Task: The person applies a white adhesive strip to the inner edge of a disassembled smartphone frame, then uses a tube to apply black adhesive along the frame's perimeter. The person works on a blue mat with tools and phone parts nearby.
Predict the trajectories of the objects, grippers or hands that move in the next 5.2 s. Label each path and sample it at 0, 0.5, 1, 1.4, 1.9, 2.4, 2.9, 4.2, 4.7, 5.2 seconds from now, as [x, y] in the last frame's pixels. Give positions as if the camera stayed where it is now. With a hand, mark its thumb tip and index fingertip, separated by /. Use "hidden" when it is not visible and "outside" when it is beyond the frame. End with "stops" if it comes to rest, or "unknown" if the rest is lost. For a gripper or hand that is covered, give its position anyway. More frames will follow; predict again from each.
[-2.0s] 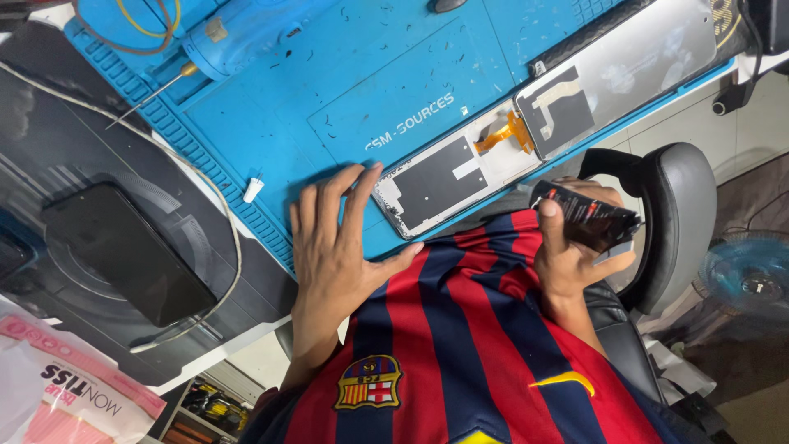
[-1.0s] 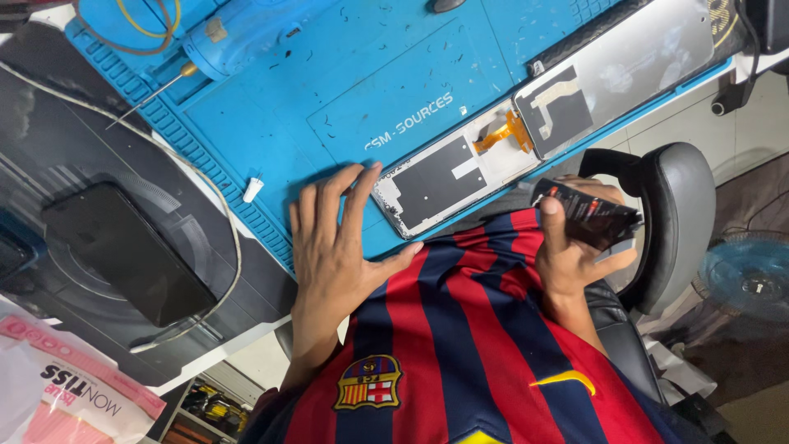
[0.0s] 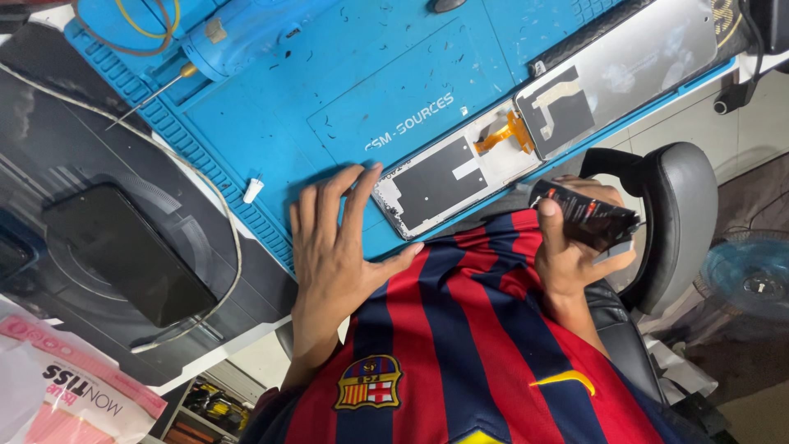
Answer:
black adhesive tube: [583, 215] [598, 211] [594, 213] [605, 210] [598, 213] [606, 212] [606, 212] [614, 210] [615, 208] [602, 213]
right hand: [543, 200]/[577, 193] [553, 197]/[589, 192] [555, 195]/[586, 193] [560, 193]/[590, 192] [558, 195]/[589, 192] [564, 194]/[593, 194] [566, 193]/[609, 193] [571, 190]/[602, 190] [576, 186]/[607, 188] [562, 193]/[597, 191]

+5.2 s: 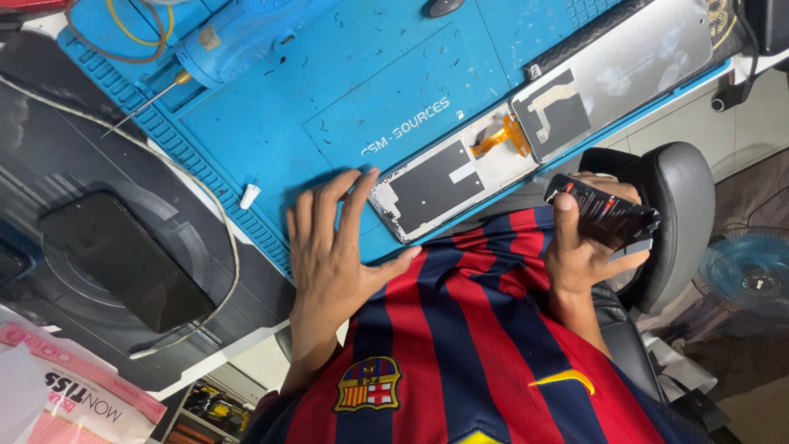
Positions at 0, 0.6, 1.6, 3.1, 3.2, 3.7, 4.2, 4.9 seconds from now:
black adhesive tube: [600, 211] [613, 208] [595, 214] [585, 217] [576, 219] [567, 221] [560, 222] [545, 228]
right hand: [560, 192]/[595, 190] [573, 185]/[601, 189] [555, 195]/[578, 191] [543, 200]/[565, 193] [537, 200]/[557, 193] [523, 188]/[546, 179] [516, 200]/[540, 190] [505, 213]/[527, 202]

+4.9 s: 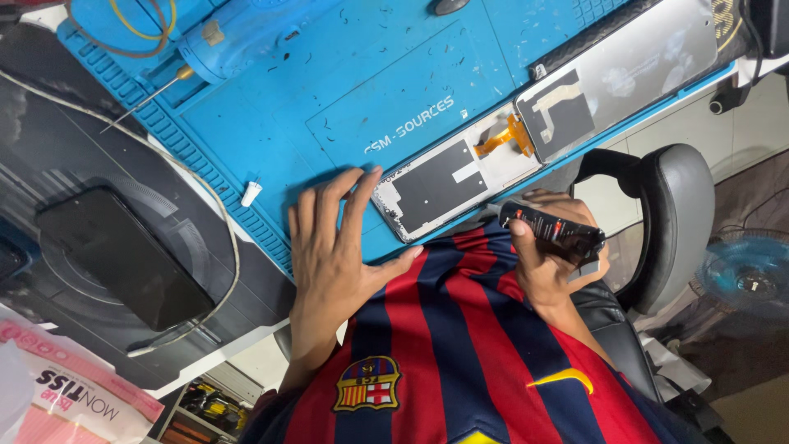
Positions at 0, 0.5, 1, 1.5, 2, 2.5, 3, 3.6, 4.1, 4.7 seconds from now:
black adhesive tube: [551, 231] [568, 225] [640, 214] [699, 196] [704, 189] [654, 175] [443, 204] [431, 202] stops
left hand: [416, 251]/[374, 171] [416, 250]/[372, 172] [417, 252]/[373, 173] [416, 252]/[371, 174] [411, 253]/[367, 173] [411, 255]/[358, 172] [412, 256]/[339, 167] stops
right hand: [511, 216]/[532, 204] [526, 211]/[545, 201] [607, 204]/[663, 198] [688, 190]/[677, 173] [679, 189]/[683, 170] [612, 193]/[642, 155] [417, 207]/[434, 185] [412, 208]/[425, 181] [410, 209]/[421, 183] [410, 210]/[420, 186]

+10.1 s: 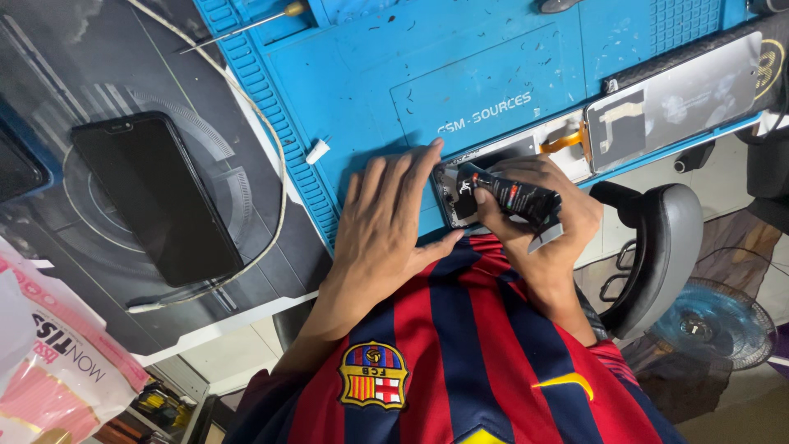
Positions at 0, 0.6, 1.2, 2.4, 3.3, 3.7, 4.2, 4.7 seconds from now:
black adhesive tube: [507, 195] [511, 194] [512, 195] [525, 193] [518, 197] [521, 197] [532, 194] [533, 194]
right hand: [480, 190]/[501, 179] [483, 188]/[502, 177] [486, 187]/[506, 178] [495, 184]/[516, 176] [494, 187]/[513, 180] [497, 185]/[515, 179] [504, 181]/[524, 176] [507, 180]/[528, 175]

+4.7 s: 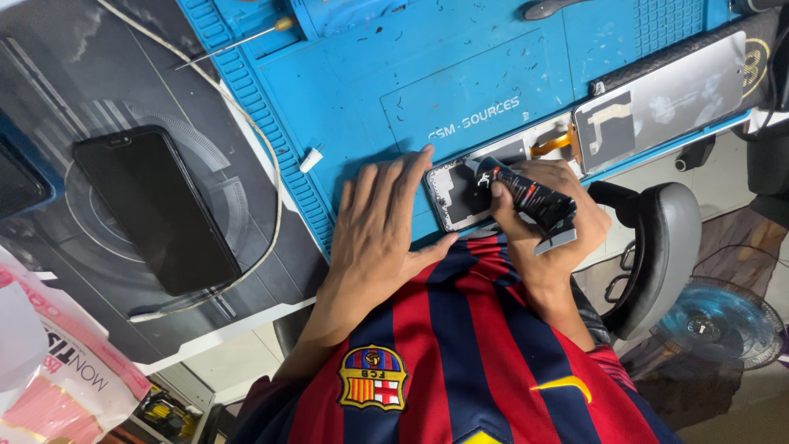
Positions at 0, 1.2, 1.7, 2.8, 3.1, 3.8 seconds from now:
black adhesive tube: [523, 194] [529, 193] [540, 194] [545, 193] [549, 193] [553, 193]
right hand: [496, 182]/[516, 175] [505, 181]/[525, 174] [512, 179]/[532, 176] [517, 177]/[538, 173] stops

